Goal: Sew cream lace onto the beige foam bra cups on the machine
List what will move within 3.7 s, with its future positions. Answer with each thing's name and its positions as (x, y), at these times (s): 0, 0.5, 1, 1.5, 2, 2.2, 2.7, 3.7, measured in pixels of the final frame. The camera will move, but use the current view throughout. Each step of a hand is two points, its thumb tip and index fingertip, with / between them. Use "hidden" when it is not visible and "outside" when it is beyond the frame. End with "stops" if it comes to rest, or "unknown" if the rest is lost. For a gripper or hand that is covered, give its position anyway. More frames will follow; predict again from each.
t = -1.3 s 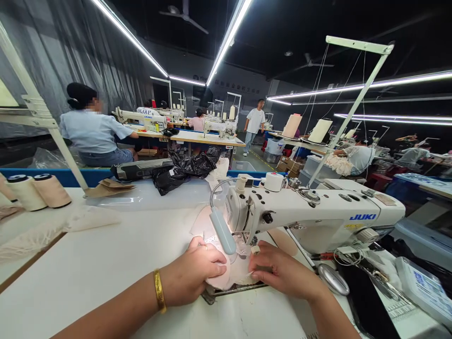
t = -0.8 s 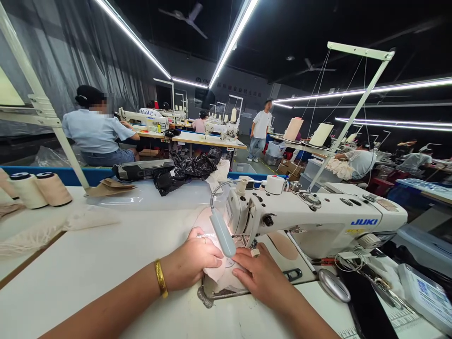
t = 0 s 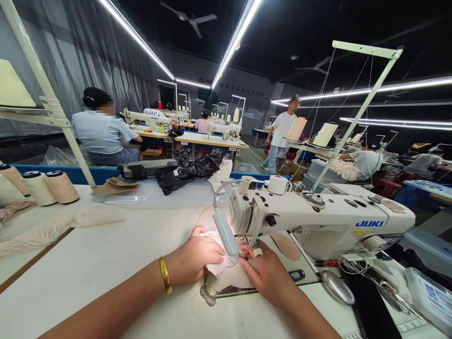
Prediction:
beige foam bra cup with cream lace: (221, 260) (222, 259) (221, 256) (222, 265) (219, 250) (215, 243) (201, 247) (201, 239)
left hand: (206, 262)/(217, 270) (211, 264)/(222, 271) (208, 265)/(225, 264) (219, 288)/(213, 291) unknown
right hand: (245, 257)/(241, 259) (245, 257)/(243, 259) (246, 259)/(241, 260) (238, 279)/(234, 286) (237, 268)/(231, 268) (237, 265)/(229, 259) (237, 265)/(234, 263) (237, 263)/(231, 259)

